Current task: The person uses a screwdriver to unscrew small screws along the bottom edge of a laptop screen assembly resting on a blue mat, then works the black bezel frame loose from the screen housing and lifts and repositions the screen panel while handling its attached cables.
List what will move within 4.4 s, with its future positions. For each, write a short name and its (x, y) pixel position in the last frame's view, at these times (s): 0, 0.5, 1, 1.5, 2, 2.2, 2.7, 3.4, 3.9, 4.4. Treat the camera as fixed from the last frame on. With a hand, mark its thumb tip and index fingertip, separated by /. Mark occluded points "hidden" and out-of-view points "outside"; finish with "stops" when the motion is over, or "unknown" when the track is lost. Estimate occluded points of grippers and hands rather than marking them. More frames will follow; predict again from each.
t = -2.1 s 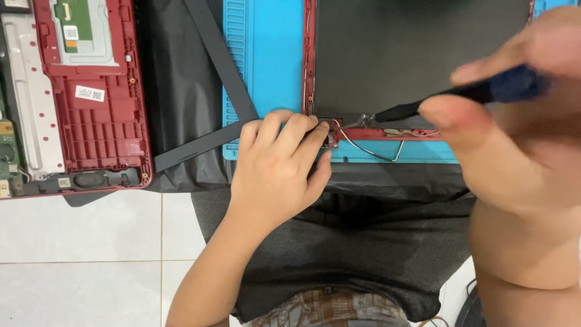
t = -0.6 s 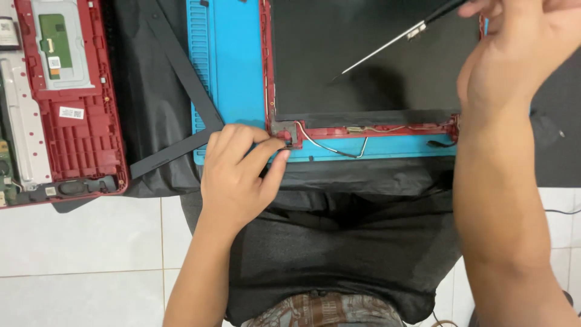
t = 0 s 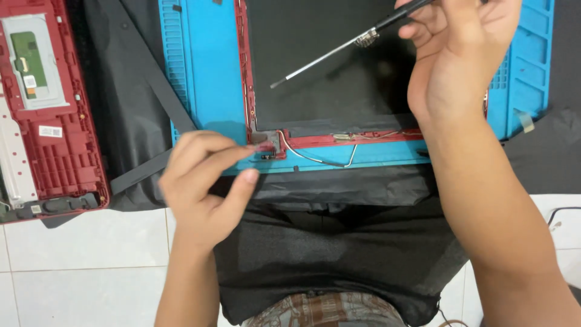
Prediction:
black screwdriver with blue cap: (386, 23) (370, 18) (360, 27) (358, 28) (358, 32) (357, 32) (359, 35) (355, 35) (357, 42) (358, 40)
left hand: (257, 169)/(246, 151) (312, 53)/(313, 18) (304, 51)/(312, 35) (306, 56)/(314, 34) (303, 58)/(311, 32) (300, 62)/(311, 28) (307, 56)/(307, 33) (301, 56)/(306, 28) (301, 53)/(313, 33) (295, 52)/(308, 37)
right hand: outside outside (418, 13)/(410, 23) (415, 14)/(410, 25) (418, 22)/(412, 29) (420, 22)/(411, 27) (426, 24)/(412, 32) (413, 41)/(424, 30) (393, 42)/(423, 39) (397, 41)/(419, 35)

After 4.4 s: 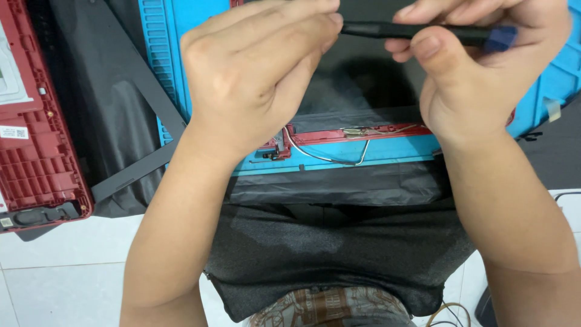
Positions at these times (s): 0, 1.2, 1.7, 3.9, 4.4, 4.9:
black screwdriver with blue cap: (377, 30) (399, 9) (424, 16) (402, 48) (417, 50) (425, 51)
right hand: (424, 32)/(450, 25) (491, 7)/(484, 15) (459, 22)/(473, 9) (509, 32)/(528, 19) unknown

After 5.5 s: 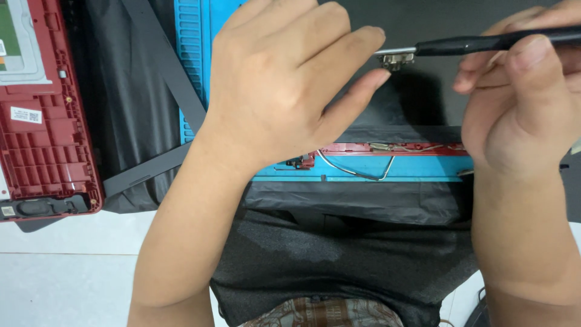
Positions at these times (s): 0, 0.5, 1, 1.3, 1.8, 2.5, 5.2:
black screwdriver with blue cap: (438, 47) (436, 51) (440, 49) (437, 57) (429, 56) (446, 50) hidden
left hand: (353, 82)/(364, 46) (351, 76)/(366, 46) (360, 72)/(373, 46) (361, 70)/(371, 51) (361, 58)/(378, 35) (327, 31)/(350, 13) (573, 100)/(567, 98)
right hand: (559, 90)/(556, 89) (567, 92)/(560, 93) (556, 86)/(547, 89) (541, 82)/(530, 86) (506, 81)/(495, 88) (538, 20)/(504, 47) unknown

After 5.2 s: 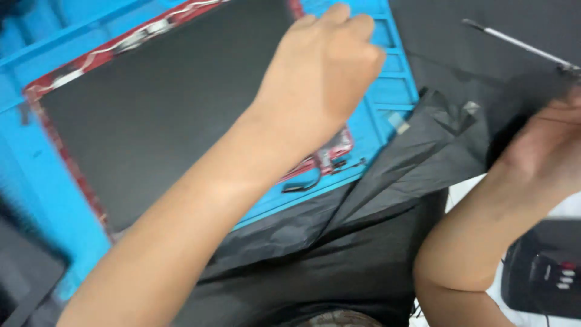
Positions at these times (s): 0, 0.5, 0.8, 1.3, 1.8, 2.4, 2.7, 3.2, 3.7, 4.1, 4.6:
black screwdriver with blue cap: hidden hidden hidden (383, 210) (422, 165) (421, 172) (399, 183) (375, 201) (395, 198) (368, 197) (350, 194)
left hand: (359, 74)/(354, 74) (340, 68)/(341, 66) (337, 86)/(335, 75) (146, 290)/(145, 286) (112, 296)/(109, 295) (116, 290)/(113, 292) (114, 288)/(114, 288) (113, 293)/(117, 289) (116, 290)/(111, 287) stops

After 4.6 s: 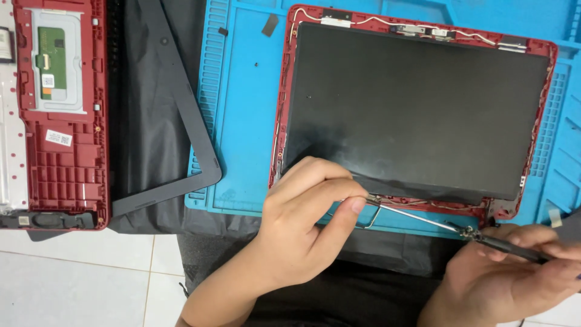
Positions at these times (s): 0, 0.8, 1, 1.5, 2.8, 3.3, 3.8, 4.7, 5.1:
black screwdriver with blue cap: (486, 240) (479, 225) (479, 221) (472, 215) (450, 99) (432, 106) (392, 122) (376, 141) (363, 143)
left hand: (359, 196)/(358, 193) (364, 201)/(362, 202) (364, 204)/(361, 204) (362, 278)/(366, 181) (283, 198)/(273, 167) (290, 194)/(277, 162) (291, 194)/(277, 164) (302, 201)/(276, 162) (298, 200)/(275, 160)
right hand: (569, 273)/(535, 257) (571, 256)/(532, 241) (570, 253)/(533, 241) (570, 246)/(530, 232) (533, 99)/(524, 101) unknown

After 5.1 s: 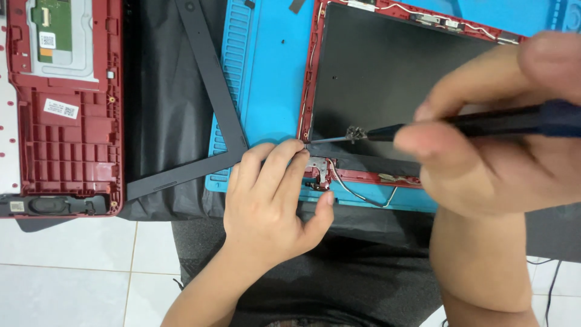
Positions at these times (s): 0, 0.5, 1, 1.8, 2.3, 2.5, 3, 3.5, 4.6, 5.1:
black screwdriver with blue cap: (422, 130) (408, 124) (397, 133) (383, 122) (362, 136) (399, 109) (394, 118) (398, 113) (418, 90) (433, 75)
left hand: (326, 193)/(304, 154) (323, 190)/(303, 158) (324, 188)/(302, 158) (325, 186)/(302, 153) (325, 186)/(303, 154) (323, 184)/(301, 154) (325, 185)/(302, 153) (317, 190)/(301, 172) (313, 190)/(300, 173) (313, 193)/(304, 168)
right hand: (438, 168)/(522, 67) (424, 123)/(548, 39) (409, 136)/(522, 66) (399, 135)/(489, 51) (363, 140)/(467, 67) (369, 126)/(470, 37) (353, 115)/(383, 96) (368, 116)/(392, 80) (412, 104)/(411, 69) (475, 46)/(450, 51)

